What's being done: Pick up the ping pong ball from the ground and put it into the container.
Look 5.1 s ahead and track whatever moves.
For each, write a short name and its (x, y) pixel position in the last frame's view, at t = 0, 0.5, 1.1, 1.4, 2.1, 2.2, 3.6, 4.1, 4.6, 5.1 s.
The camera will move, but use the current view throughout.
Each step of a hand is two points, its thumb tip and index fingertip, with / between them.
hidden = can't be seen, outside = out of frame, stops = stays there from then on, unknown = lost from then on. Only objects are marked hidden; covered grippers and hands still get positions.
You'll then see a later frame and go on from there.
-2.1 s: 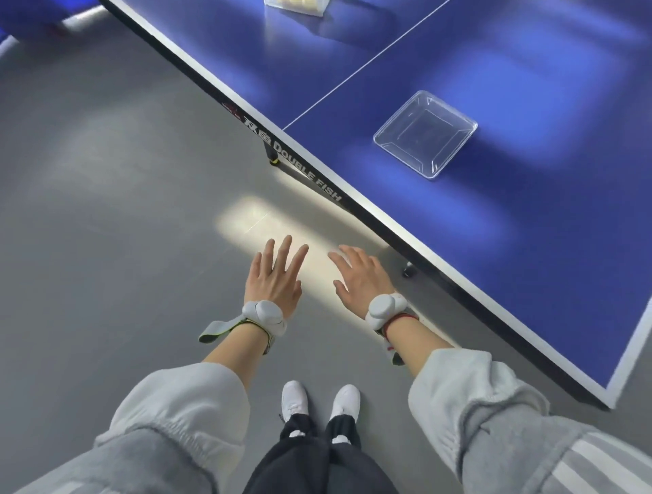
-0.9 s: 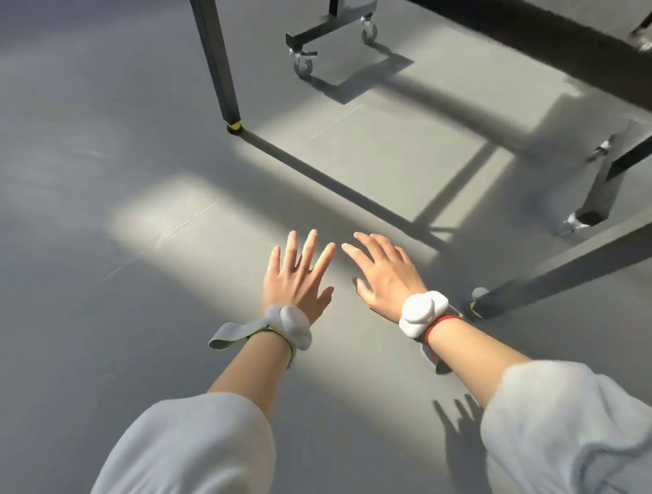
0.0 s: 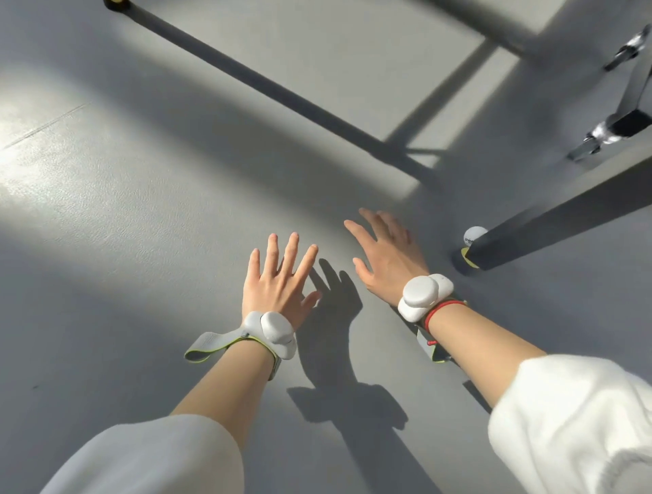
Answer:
white ping pong ball: (475, 236) (454, 220) (429, 201) (417, 191) (35, 39) outside hidden hidden hidden hidden
left hand: (318, 297)/(308, 246) (328, 293)/(308, 265) (342, 284)/(315, 260) (319, 286)/(313, 237) unknown
right hand: (359, 254)/(351, 219) (440, 239)/(443, 207) (456, 229)/(456, 212) (420, 218)/(411, 198) outside unknown

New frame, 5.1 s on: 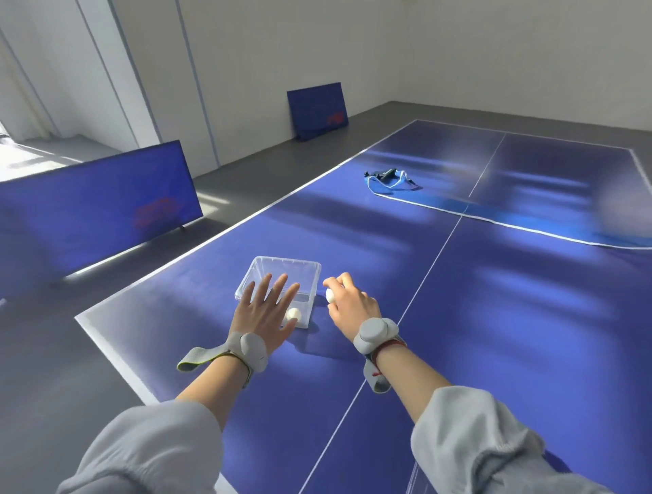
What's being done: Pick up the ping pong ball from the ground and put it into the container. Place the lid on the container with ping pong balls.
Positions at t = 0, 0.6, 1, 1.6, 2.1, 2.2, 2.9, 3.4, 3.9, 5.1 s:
white ping pong ball: (331, 295) (315, 288) (309, 319) (293, 336) (293, 336) (293, 336) (293, 336) hidden hidden hidden
clear plastic container: (280, 289) (280, 289) (280, 289) (280, 289) (280, 285) (282, 288) (299, 336) (327, 382) (340, 403) (346, 407)
left hand: (289, 330)/(289, 292) (249, 279)/(251, 255) (255, 285)/(259, 262) (255, 276)/(260, 259) (266, 277)/(267, 259) (269, 286)/(270, 264) (284, 337)/(281, 325) (307, 391)/(306, 362) (321, 412)/(320, 379) (468, 470)/(461, 432)
right hand: (340, 295)/(331, 286) (290, 263)/(287, 254) (283, 282)/(280, 280) (278, 284)/(274, 281) (305, 290)/(311, 272) (306, 291)/(312, 274) (328, 340)/(335, 317) (359, 389)/(364, 359) (374, 410)/(379, 377) outside

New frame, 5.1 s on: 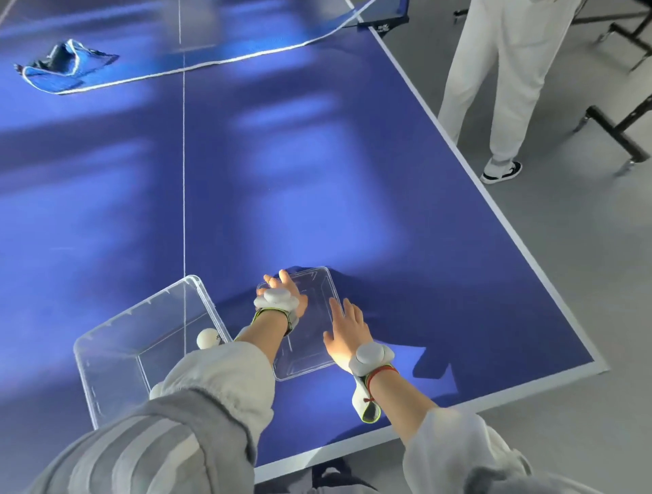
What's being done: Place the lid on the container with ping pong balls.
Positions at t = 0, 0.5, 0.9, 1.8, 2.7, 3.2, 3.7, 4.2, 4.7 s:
clear plastic lid: (306, 322) (302, 320) (312, 272) (117, 304) (148, 344) (158, 345) stops
left hand: (298, 296)/(282, 274) (287, 293)/(270, 284) (285, 251)/(273, 210) (185, 333)/(183, 297) (70, 378)/(64, 341) (78, 384)/(78, 343) (81, 388)/(83, 350) (81, 392)/(84, 358) (96, 345)/(76, 317)
right hand: (328, 327)/(334, 293) (324, 326)/(328, 293) (336, 282)/(356, 250) (170, 271)/(173, 245) (192, 292)/(173, 300) (208, 297)/(191, 295) (206, 296)/(203, 277) (206, 302)/(200, 280) (171, 305)/(162, 269)

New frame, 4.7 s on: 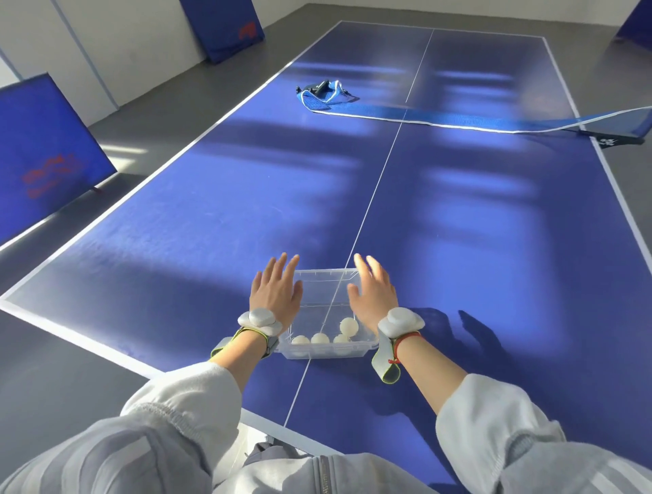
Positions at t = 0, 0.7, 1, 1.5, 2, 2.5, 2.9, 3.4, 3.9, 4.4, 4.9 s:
left hand: (298, 280)/(295, 255) (324, 293)/(316, 265) (320, 296)/(309, 266) (323, 304)/(312, 281) (311, 317)/(304, 297) (312, 307)/(305, 280) (316, 293)/(309, 266) (317, 294)/(315, 269) (316, 296)/(308, 268) (326, 311)/(316, 285) (312, 308)/(297, 278)
right hand: (353, 282)/(358, 254) (334, 288)/(340, 263) (339, 289)/(346, 266) (334, 305)/(343, 287) (325, 316)/(332, 297) (322, 301)/(329, 278) (321, 295)/(329, 270) (318, 294)/(323, 274) (338, 294)/(343, 270) (334, 313)/(343, 300) (342, 309)/(348, 287)

